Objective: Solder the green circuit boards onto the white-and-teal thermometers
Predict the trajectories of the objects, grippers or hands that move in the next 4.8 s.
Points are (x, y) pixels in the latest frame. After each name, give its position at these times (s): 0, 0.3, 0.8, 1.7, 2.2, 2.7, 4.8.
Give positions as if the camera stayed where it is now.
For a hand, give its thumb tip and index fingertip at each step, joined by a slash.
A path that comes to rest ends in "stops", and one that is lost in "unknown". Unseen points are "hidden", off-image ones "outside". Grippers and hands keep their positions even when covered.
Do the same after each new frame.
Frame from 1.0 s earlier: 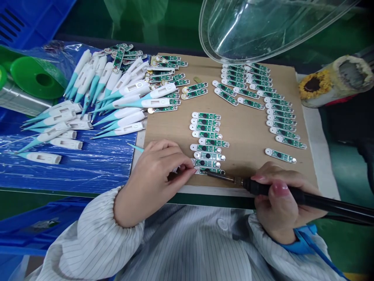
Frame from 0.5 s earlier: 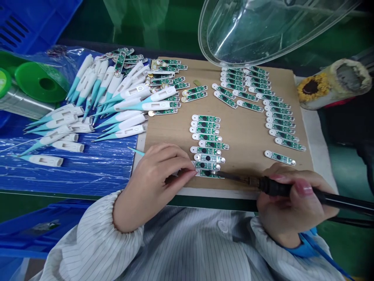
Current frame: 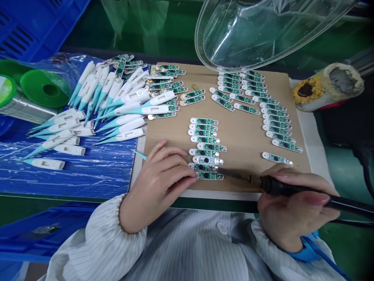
black soldering iron: (292, 191) (285, 196) (283, 194) (281, 192) hidden hidden (238, 173)
white-and-teal thermometer: (54, 141) (54, 141) (54, 141) (54, 141) (47, 150) (77, 165) (175, 175)
left hand: (193, 176)/(196, 180) (192, 174)/(194, 179) (190, 174)/(193, 179) (190, 174)/(194, 177) (83, 162)/(87, 149) (109, 163)/(114, 150) (154, 146)/(169, 136)
right hand: (308, 192)/(274, 179) (276, 183)/(262, 187) (266, 179)/(256, 185) (272, 178)/(262, 186) unknown

